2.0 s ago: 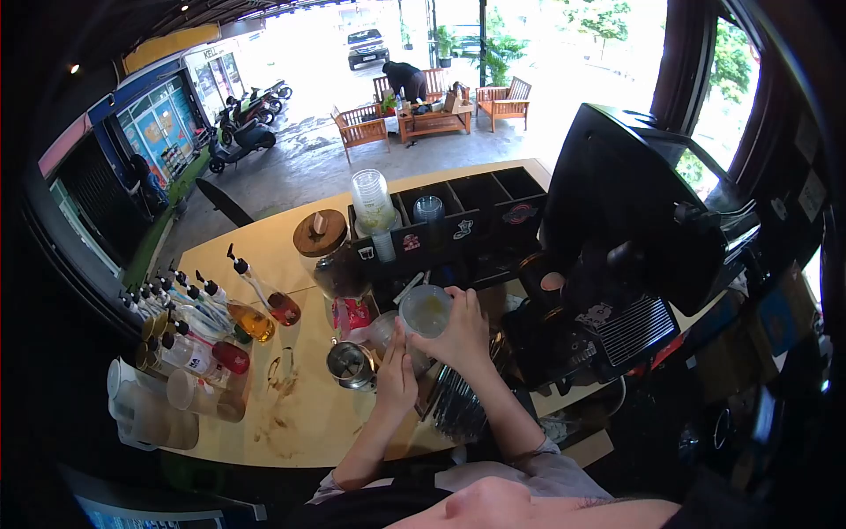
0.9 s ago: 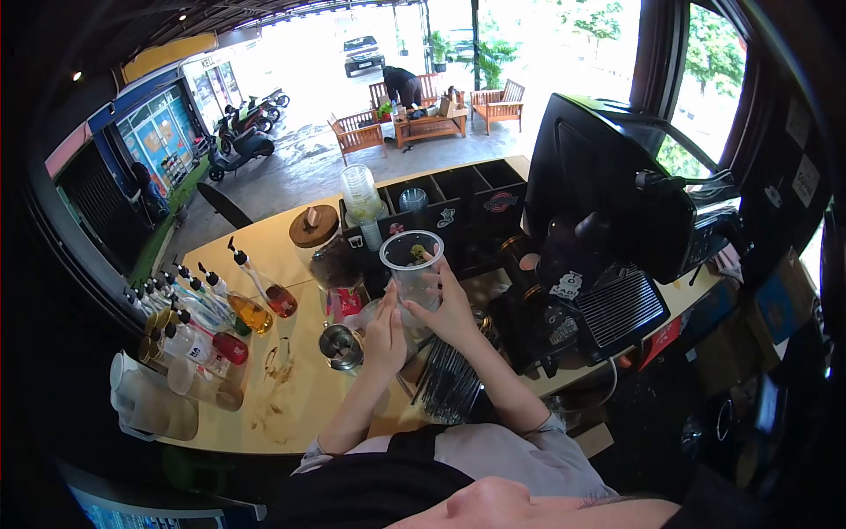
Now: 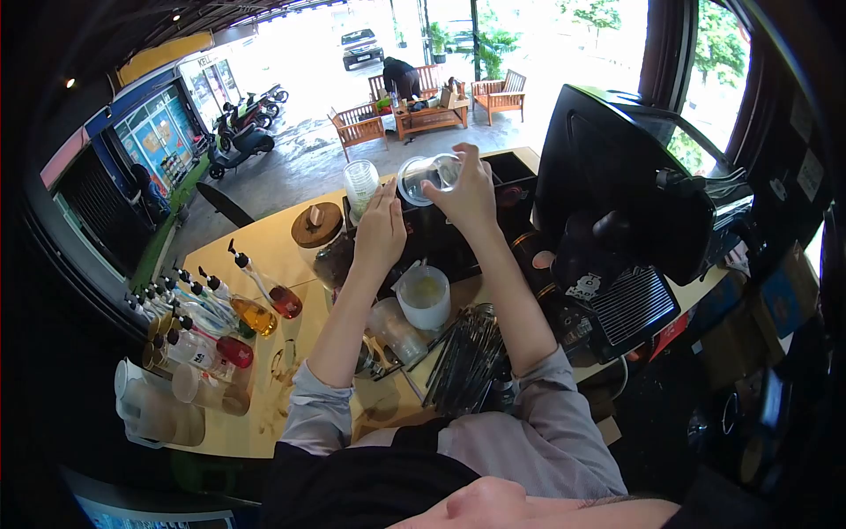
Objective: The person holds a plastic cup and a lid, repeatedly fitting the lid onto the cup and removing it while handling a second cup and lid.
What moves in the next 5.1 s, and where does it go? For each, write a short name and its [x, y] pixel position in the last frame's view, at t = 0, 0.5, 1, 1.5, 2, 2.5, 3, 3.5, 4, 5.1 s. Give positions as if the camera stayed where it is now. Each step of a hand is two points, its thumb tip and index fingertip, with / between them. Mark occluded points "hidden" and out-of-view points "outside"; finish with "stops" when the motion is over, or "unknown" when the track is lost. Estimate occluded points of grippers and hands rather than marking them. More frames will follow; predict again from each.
clear plastic cup: [431, 179] [419, 181] [420, 194] [418, 194] [418, 194] [418, 194] [418, 194] [418, 194] hidden hidden
clear plastic cup: [423, 295] [423, 295] [423, 295] [423, 295] [423, 295] [420, 289] [419, 278] [419, 279] [432, 195] [417, 192]
left hand: [395, 194]/[394, 174] [404, 185]/[400, 164] [417, 199]/[413, 184] [409, 209]/[406, 193] [393, 297]/[393, 268] [399, 303]/[395, 271] [394, 293]/[394, 265] [392, 284]/[392, 257] [387, 231]/[386, 204] [399, 212]/[398, 193]
right hand: [429, 181]/[454, 146] [413, 185]/[417, 154] [425, 207]/[417, 183] [427, 225]/[422, 189] [414, 312]/[425, 259] [412, 310]/[412, 250] [405, 291]/[434, 229] [403, 305]/[443, 238] [432, 212]/[459, 176] [413, 194]/[411, 175]

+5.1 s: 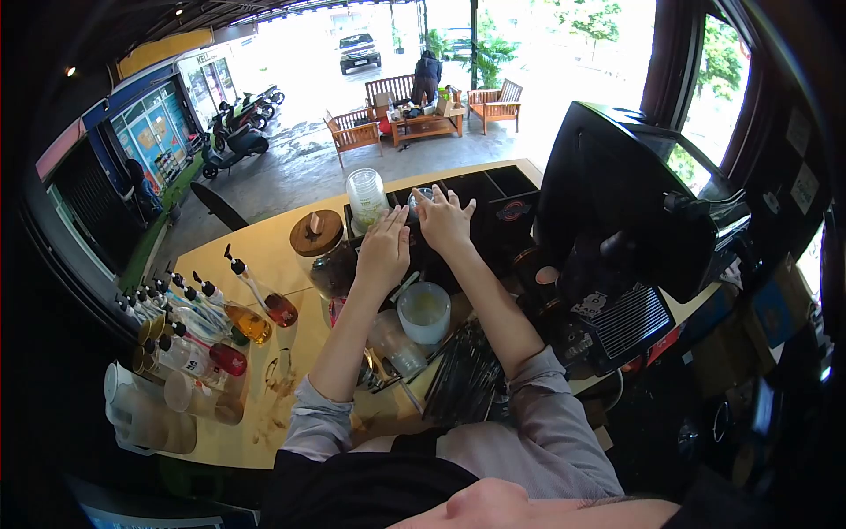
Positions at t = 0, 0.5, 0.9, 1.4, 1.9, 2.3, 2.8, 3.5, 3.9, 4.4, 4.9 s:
clear plastic cup: [424, 311] [424, 311] [424, 311] [422, 307] [422, 301] [420, 303] [424, 293] [425, 281] [449, 218] [433, 195] [425, 193]
left hand: [405, 224]/[404, 205] [405, 231]/[404, 211] [393, 286]/[391, 259] [399, 317]/[395, 293] [400, 317]/[397, 294] [394, 310]/[391, 284] [403, 304]/[397, 276] [398, 286]/[396, 258] [401, 239]/[396, 212] [404, 206]/[402, 186] [417, 204]/[414, 179]
right hand: [417, 205]/[416, 186] [421, 203]/[420, 185] [425, 273]/[437, 235] [410, 321]/[438, 276] [410, 317]/[437, 268] [408, 319]/[432, 270] [410, 310]/[450, 255] [416, 312]/[447, 251] [445, 242]/[474, 204] [431, 192]/[457, 150] [419, 202]/[426, 169]

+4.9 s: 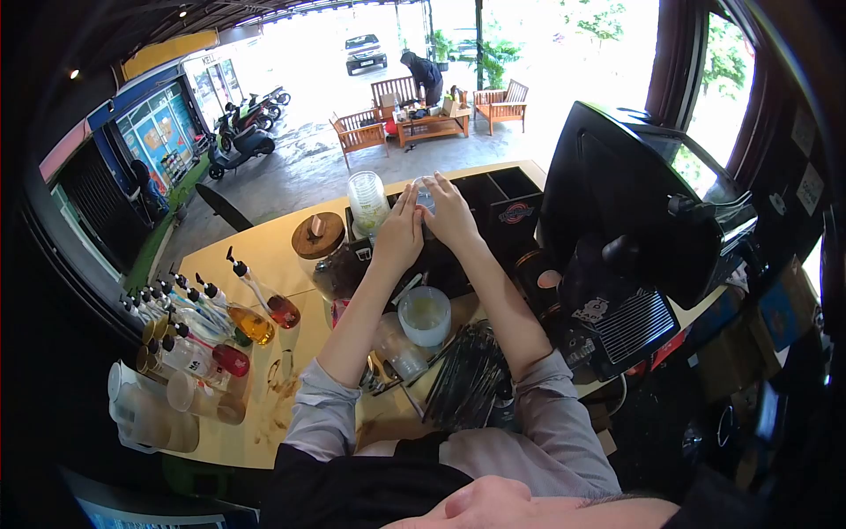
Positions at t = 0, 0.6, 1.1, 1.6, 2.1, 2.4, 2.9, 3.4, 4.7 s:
clear plastic cup: [424, 315] [424, 315] [424, 315] [422, 311] [423, 310] [421, 310] [420, 310] [418, 284] [429, 192]
left hand: [417, 207]/[414, 182] [419, 215]/[413, 196] [414, 235]/[411, 216] [396, 313]/[396, 291] [400, 316]/[395, 290] [398, 317]/[394, 292] [395, 315]/[396, 292] [388, 289]/[396, 265] [404, 201]/[409, 179]
right hand: [420, 204]/[426, 171] [425, 209]/[418, 184] [429, 241]/[436, 201] [414, 332]/[439, 279] [413, 327]/[435, 280] [409, 326]/[435, 282] [407, 322]/[437, 279] [398, 304]/[447, 239] [419, 193]/[435, 155]

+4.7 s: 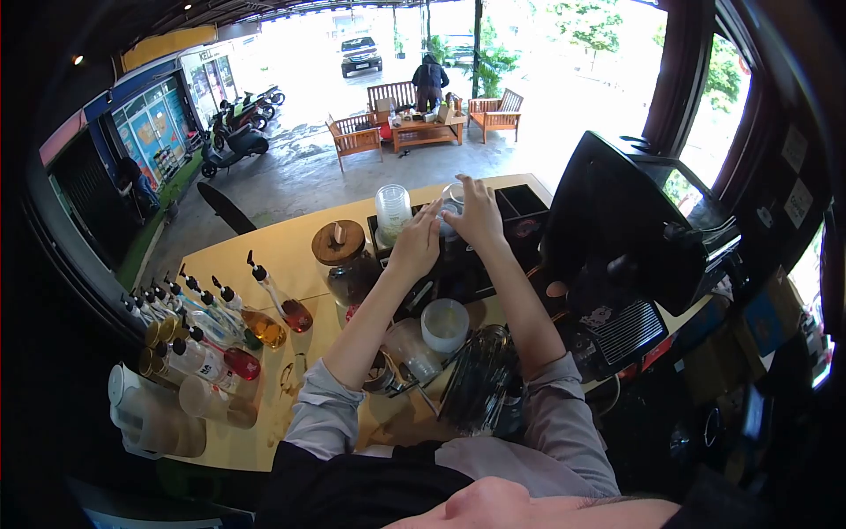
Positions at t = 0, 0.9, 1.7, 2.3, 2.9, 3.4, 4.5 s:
clear plastic cup: [444, 324] [444, 324] [444, 324] [441, 326] [447, 316] [428, 325] [448, 201]
left hand: [435, 216]/[438, 195] [429, 239]/[430, 222] [417, 334]/[416, 308] [420, 342]/[419, 318] [418, 337]/[420, 314] [399, 315]/[416, 298] [421, 225]/[425, 209]
right hand: [445, 208]/[461, 174] [450, 226]/[465, 198] [432, 340]/[451, 300] [433, 340]/[447, 300] [433, 327]/[468, 284] [414, 343]/[451, 300] [439, 202]/[462, 166]

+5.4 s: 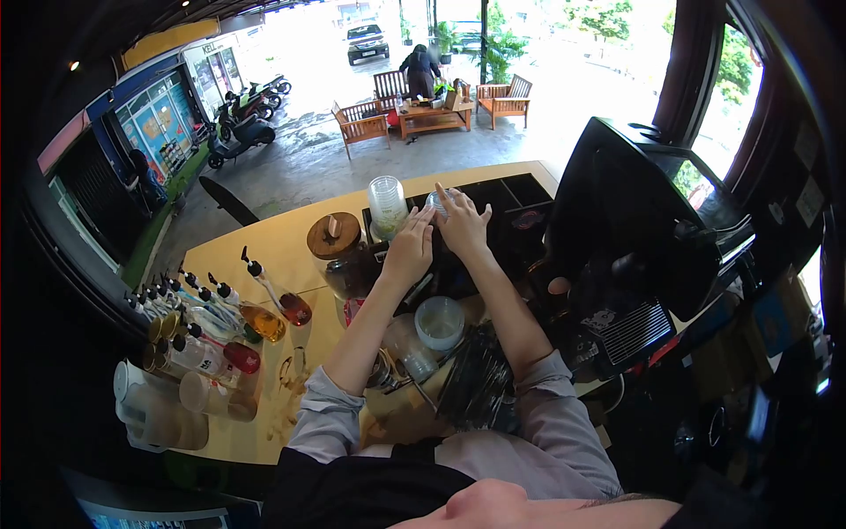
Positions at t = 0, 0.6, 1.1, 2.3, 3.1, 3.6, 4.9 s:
clear plastic cup: [439, 323] [439, 323] [439, 321] [443, 318] [459, 207] [444, 196] [441, 208]
left hand: [429, 223]/[432, 205] [396, 304]/[401, 282] [412, 330]/[411, 307] [416, 322]/[427, 298] [403, 250]/[408, 227] [407, 255]/[412, 234] [409, 326]/[407, 301]
right hand: [434, 209]/[440, 181] [445, 302]/[460, 269] [431, 341]/[458, 290] [434, 338]/[480, 284] [456, 216]/[491, 176] [429, 202]/[451, 164] [450, 311]/[458, 284]

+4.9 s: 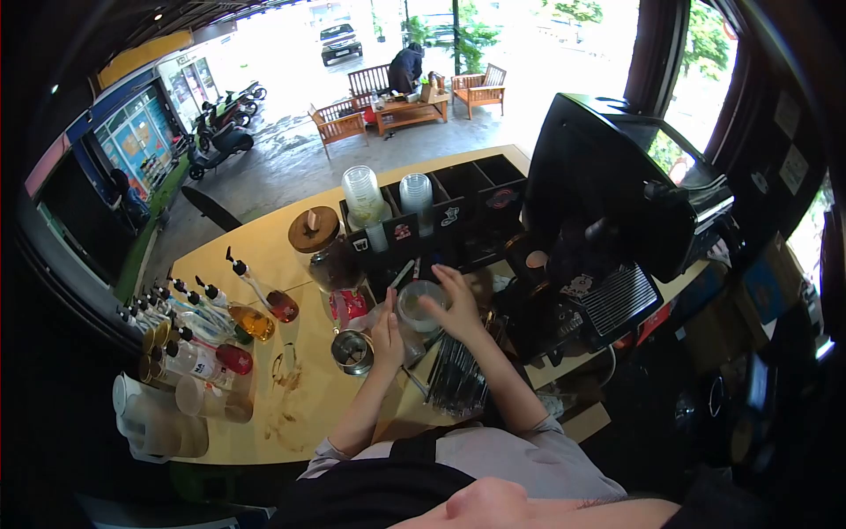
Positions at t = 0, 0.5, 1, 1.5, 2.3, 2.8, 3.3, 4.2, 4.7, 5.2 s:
clear plastic cup: [420, 305] [418, 306] [414, 312] [415, 315] [416, 312] [411, 306] [432, 211] [413, 184] [413, 193] [413, 193]
left hand: [391, 309]/[388, 286] [398, 315]/[397, 294] [395, 317]/[396, 295] [396, 320]/[396, 298] [384, 306]/[400, 285] [380, 303]/[399, 284] [359, 229]/[372, 210] [373, 220]/[381, 206] [378, 226]/[385, 213] [394, 313]/[400, 293]
right hand: [430, 291]/[436, 265] [412, 324]/[430, 273] [407, 324]/[429, 286] [404, 325]/[438, 294] [403, 327]/[466, 268] [397, 332]/[433, 285] [433, 213]/[469, 188] [409, 188]/[407, 162] [431, 190]/[418, 164] [411, 324]/[423, 282]

